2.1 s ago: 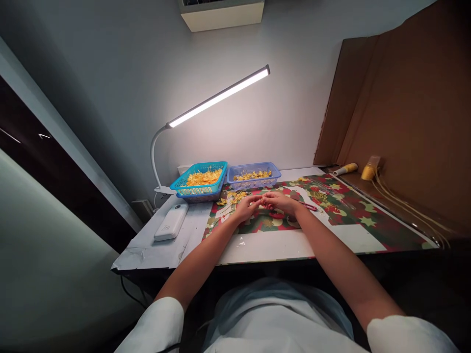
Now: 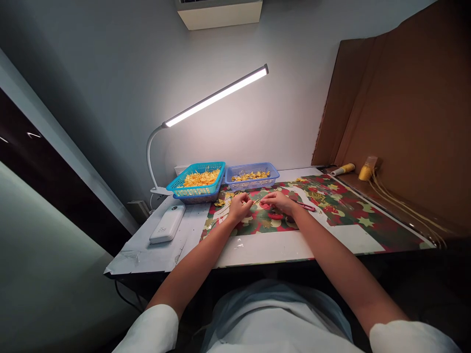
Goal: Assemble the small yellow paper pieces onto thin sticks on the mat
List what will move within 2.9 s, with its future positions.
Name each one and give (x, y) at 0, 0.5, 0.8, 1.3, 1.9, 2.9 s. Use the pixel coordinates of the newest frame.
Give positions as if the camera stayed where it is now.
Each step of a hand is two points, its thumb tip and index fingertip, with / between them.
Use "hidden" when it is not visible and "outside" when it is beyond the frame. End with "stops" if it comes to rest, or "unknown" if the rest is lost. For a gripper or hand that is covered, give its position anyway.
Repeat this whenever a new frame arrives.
left hand: (250, 201)/(250, 204) (259, 199)/(260, 207) (255, 195)/(258, 198) (261, 202)/(260, 202) (260, 201)/(256, 204) (253, 202)/(253, 205)

